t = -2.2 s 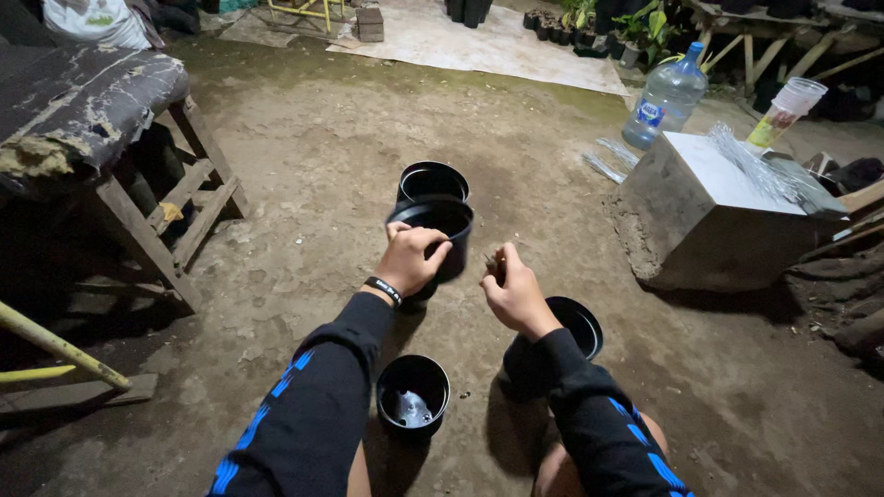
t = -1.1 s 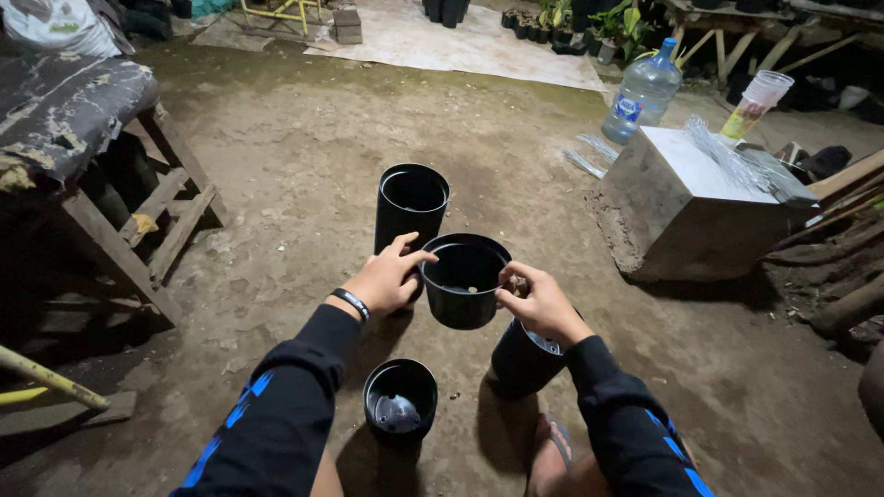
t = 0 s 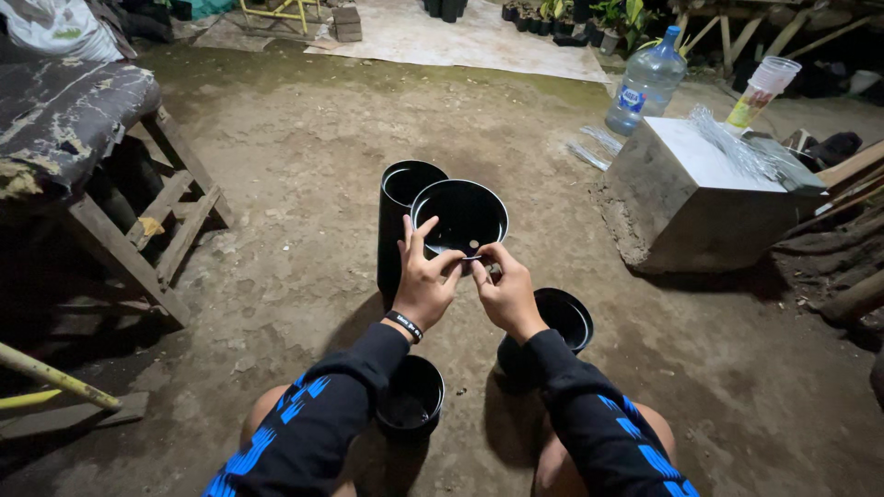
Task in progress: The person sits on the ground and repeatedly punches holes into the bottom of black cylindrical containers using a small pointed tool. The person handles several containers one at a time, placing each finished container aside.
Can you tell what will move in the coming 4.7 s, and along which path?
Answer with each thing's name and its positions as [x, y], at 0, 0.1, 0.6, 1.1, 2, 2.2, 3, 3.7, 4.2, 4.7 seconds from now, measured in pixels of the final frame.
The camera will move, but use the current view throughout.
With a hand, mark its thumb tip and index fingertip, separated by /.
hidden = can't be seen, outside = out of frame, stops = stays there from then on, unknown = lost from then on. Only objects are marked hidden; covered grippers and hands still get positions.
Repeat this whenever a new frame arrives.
black plastic pot: [460, 225] [459, 223] [460, 227] [458, 234] [443, 237] stops
small pointed tool: [483, 266] [484, 266] [487, 269] [487, 271] [481, 260] [478, 263] [469, 259] stops
left hand: [464, 267]/[463, 256] [462, 268]/[462, 258] [462, 268]/[460, 256] [462, 267]/[458, 255] [449, 245]/[442, 242] [454, 249]/[448, 245] stops
right hand: [474, 263]/[478, 255] [473, 263]/[477, 253] [472, 263]/[476, 256] [474, 264]/[476, 255] [476, 268]/[485, 228] [472, 265]/[481, 226] [465, 264]/[472, 229] [464, 263]/[471, 228] [467, 259]/[472, 230] [468, 263]/[471, 236]

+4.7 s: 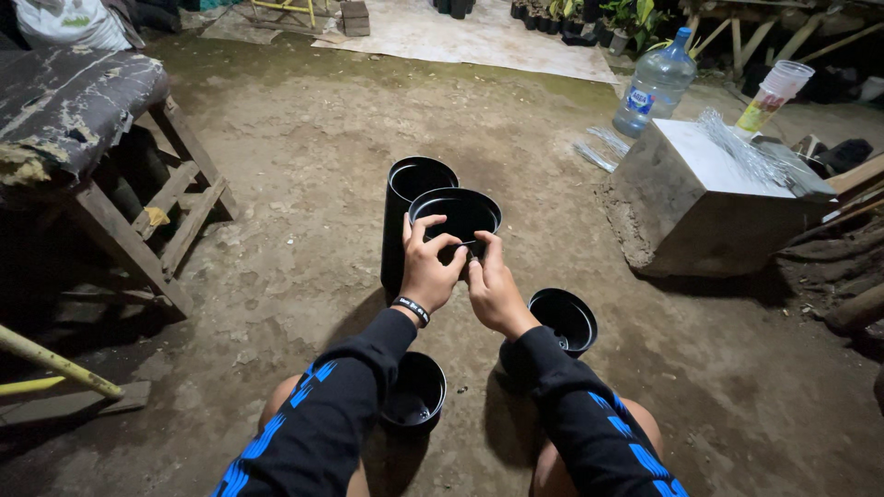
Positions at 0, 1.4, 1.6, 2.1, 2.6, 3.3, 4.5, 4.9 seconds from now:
black plastic pot: [454, 231] [459, 202] [458, 197] [456, 195] [446, 196] [465, 207] [580, 310] [574, 304]
small pointed tool: [474, 255] [473, 246] [473, 243] [473, 244] [466, 250] [496, 305] hidden hidden
left hand: [464, 250]/[459, 247] [466, 250]/[465, 241] [464, 249]/[464, 240] [466, 247]/[465, 240] [457, 241]/[455, 236] [479, 254]/[473, 252] [433, 428]/[432, 419] [426, 425]/[425, 425]
right hand: [474, 262]/[478, 235] [475, 252]/[481, 235] [475, 252]/[482, 235] [473, 250]/[477, 236] [466, 258]/[461, 253] [499, 307]/[508, 303] [546, 335]/[566, 330] [547, 336]/[565, 326]

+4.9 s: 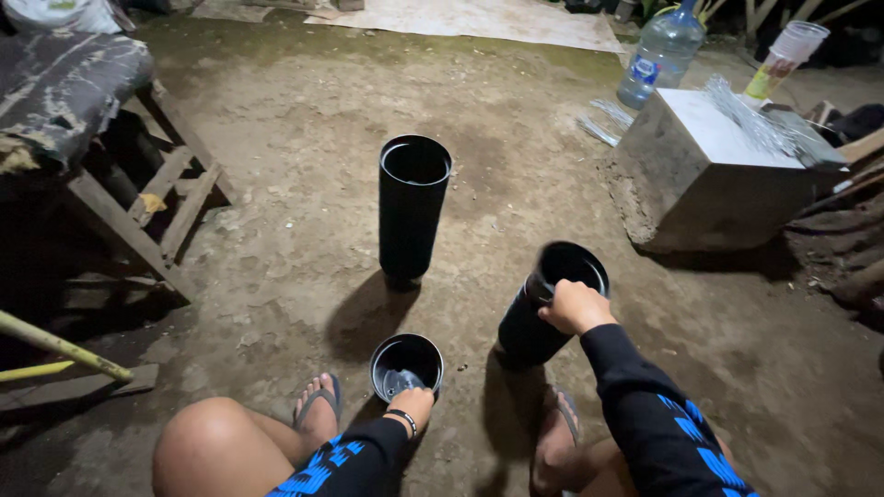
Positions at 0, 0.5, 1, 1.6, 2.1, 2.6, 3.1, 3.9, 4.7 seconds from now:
black plastic pot: [568, 279] [549, 298] stops
black plastic pot: [406, 370] [403, 369] [401, 372] [401, 373] [402, 368] [439, 267] [447, 239] [452, 240] [446, 235]
small pointed tool: hidden hidden [486, 317] [493, 319] [494, 321] [486, 272] [482, 250] [466, 238] [464, 244]
left hand: [426, 399]/[425, 399] [424, 398]/[425, 399] [424, 398]/[420, 398] [423, 397]/[416, 403] [427, 388]/[421, 392] [450, 270]/[442, 271] [447, 226]/[444, 223] stops
right hand: [542, 311]/[561, 301] [509, 328]/[522, 306] [480, 338]/[478, 301] [482, 336]/[482, 301] [484, 340]/[482, 307] [465, 273]/[469, 264] [484, 241]/[484, 213] [459, 241]/[467, 205] [457, 242]/[467, 204]

